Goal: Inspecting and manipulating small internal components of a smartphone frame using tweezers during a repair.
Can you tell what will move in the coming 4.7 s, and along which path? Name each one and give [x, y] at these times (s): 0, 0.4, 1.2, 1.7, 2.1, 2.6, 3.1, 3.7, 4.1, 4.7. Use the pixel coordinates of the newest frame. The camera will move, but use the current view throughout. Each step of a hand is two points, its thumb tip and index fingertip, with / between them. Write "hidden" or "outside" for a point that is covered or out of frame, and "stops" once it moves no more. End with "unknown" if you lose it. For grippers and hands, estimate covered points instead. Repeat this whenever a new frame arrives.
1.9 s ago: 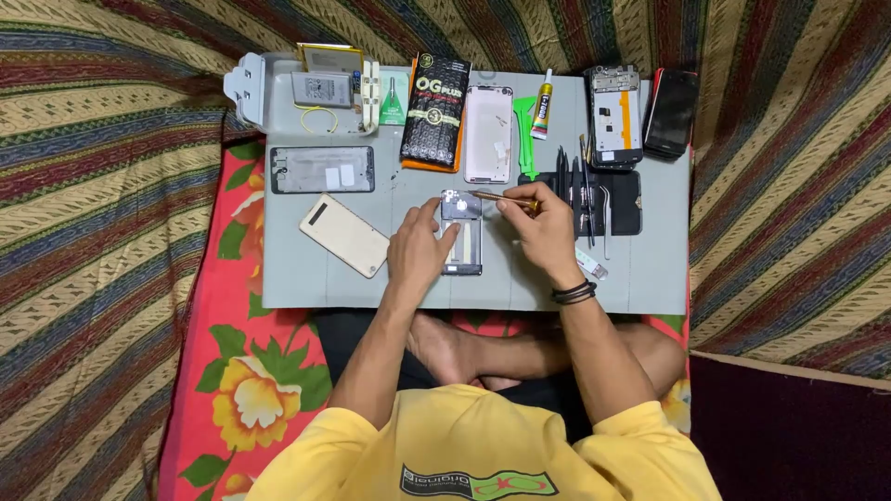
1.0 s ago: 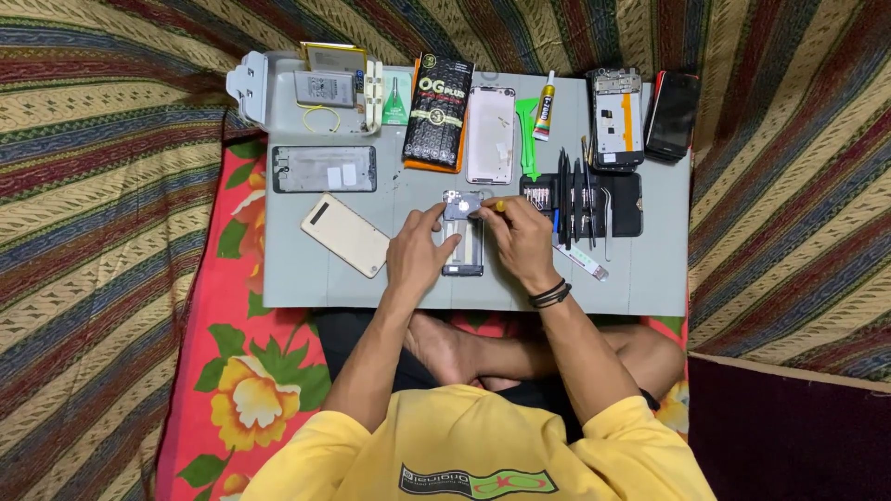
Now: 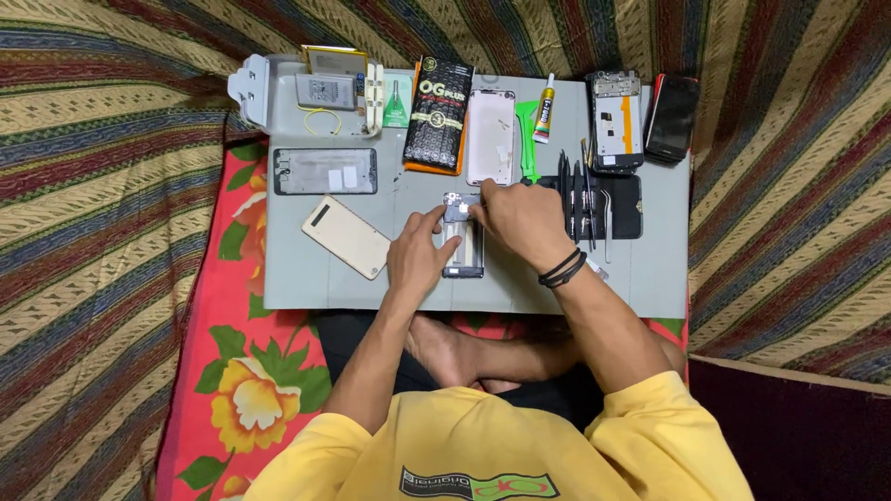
right hand: [481, 204]/[496, 205] [488, 203]/[493, 209] [471, 201]/[466, 196] [469, 202]/[464, 199] [472, 199]/[465, 199] [474, 204]/[474, 195] [476, 206]/[470, 186] [481, 217]/[471, 197] [484, 214]/[480, 190] [489, 218]/[481, 205]

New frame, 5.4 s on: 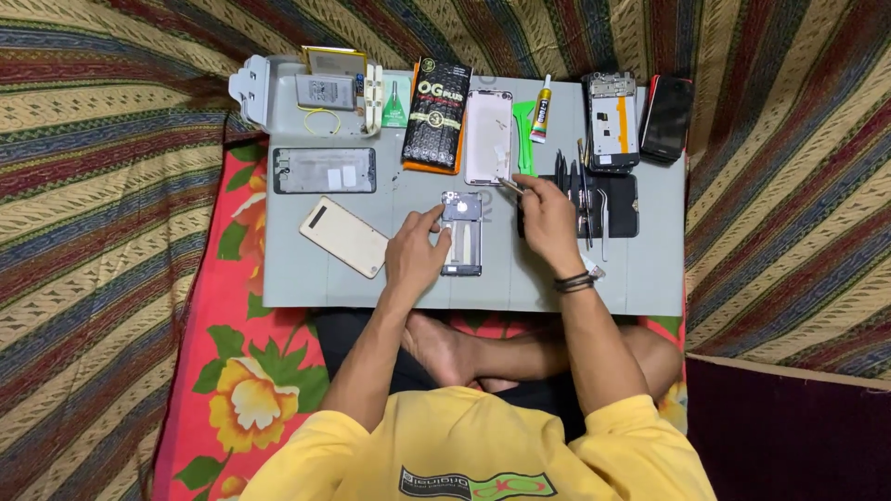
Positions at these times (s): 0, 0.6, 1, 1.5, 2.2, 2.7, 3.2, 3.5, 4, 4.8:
small gold-handled precision screwdriver: [515, 186] [493, 184] [510, 168] [472, 198] [464, 215] [456, 217] [454, 217] hidden hidden hidden
grey smartphone frame with open battery bay: [462, 234] [461, 234] [461, 233] [462, 235] [461, 235] [462, 236] [462, 236] [460, 247] [461, 252] [461, 241]
left hand: [445, 233]/[441, 211] [446, 232]/[440, 211] [447, 233]/[440, 211] [443, 235]/[440, 213] [444, 232]/[439, 216] [445, 235]/[439, 219] [446, 234]/[439, 222] [442, 237]/[437, 226] [432, 243]/[433, 233] [437, 268]/[428, 258]
right hand: [529, 196]/[512, 180] [498, 191]/[490, 174] [517, 182]/[520, 147] [486, 201]/[486, 197] [481, 213]/[481, 216] [473, 215]/[475, 216] [472, 216]/[477, 217] [446, 208]/[448, 208] [440, 207]/[430, 200] [453, 200]/[441, 198]

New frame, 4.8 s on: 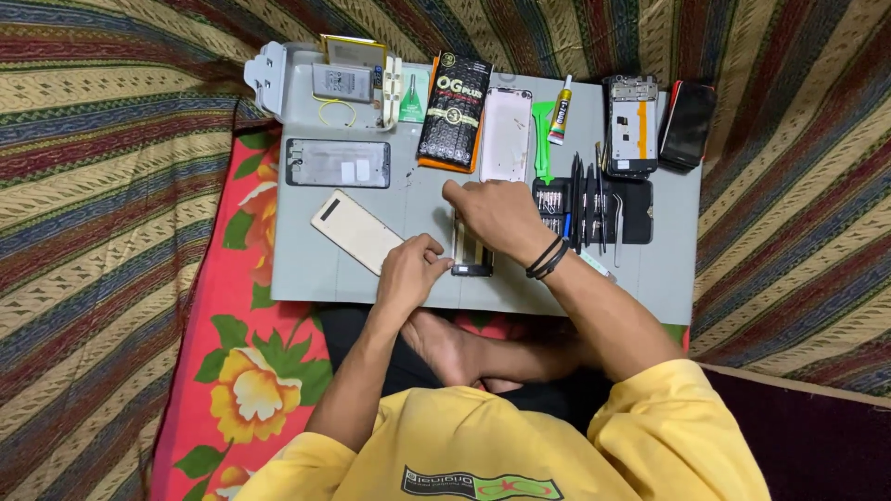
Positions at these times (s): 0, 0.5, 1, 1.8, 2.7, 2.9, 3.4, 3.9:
right hand: [467, 199]/[454, 196] [469, 204]/[462, 201] [462, 205]/[461, 196] [461, 196]/[462, 198] [466, 206]/[445, 177] [471, 212]/[451, 186] [476, 220]/[465, 219] [480, 217]/[482, 214]

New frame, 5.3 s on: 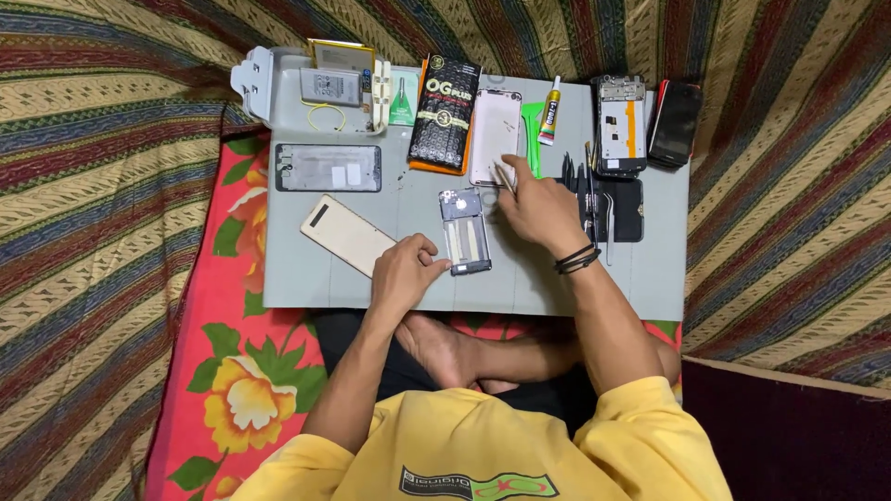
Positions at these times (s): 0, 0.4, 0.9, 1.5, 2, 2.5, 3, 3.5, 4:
small gold-handled precision screwdriver: [504, 175] [482, 180] [456, 198] [458, 201] hidden hidden hidden hidden hidden
left hand: [446, 269]/[431, 258] [448, 268]/[432, 258] [448, 267]/[433, 258] [448, 267]/[439, 231] [450, 266]/[439, 235] stops
right hand: [509, 195]/[508, 163] [490, 187]/[492, 178] [468, 200]/[472, 197] [467, 202]/[471, 201] [465, 188]/[474, 191] [453, 180]/[455, 185] [442, 176]/[431, 174] [443, 189]/[433, 176] [450, 186]/[436, 174]

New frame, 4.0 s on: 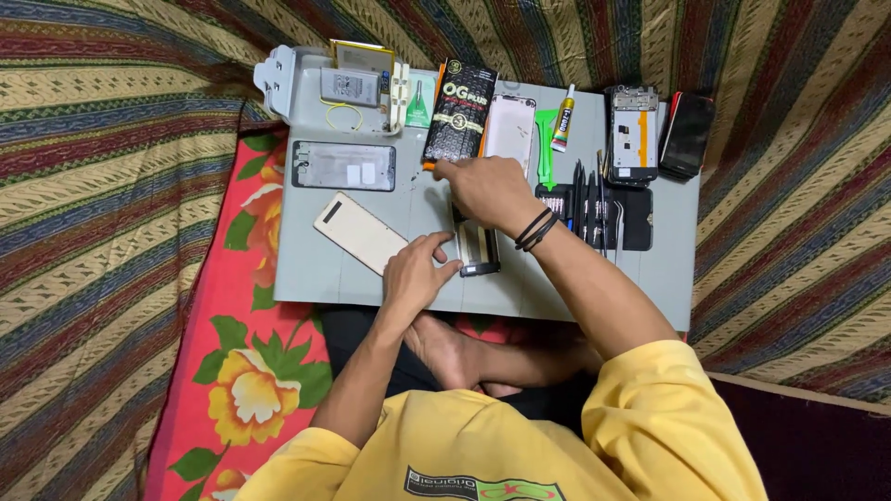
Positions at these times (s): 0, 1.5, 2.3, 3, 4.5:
small gold-handled precision screwdriver: hidden hidden [507, 177] [497, 189] [472, 194]
right hand: [461, 188]/[447, 175] [467, 188]/[458, 176] [519, 183]/[511, 175] [512, 195]/[499, 180] [484, 196]/[480, 191]

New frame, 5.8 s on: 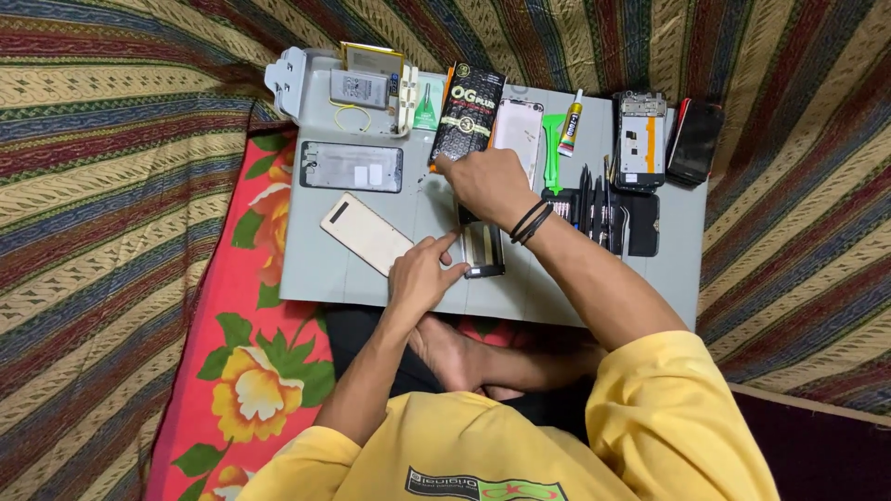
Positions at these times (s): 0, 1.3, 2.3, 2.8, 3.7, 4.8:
right hand: [463, 173]/[449, 168] [464, 188]/[444, 156] [475, 194]/[463, 186] [527, 188]/[518, 181] [519, 207]/[510, 181] [522, 198]/[515, 169]

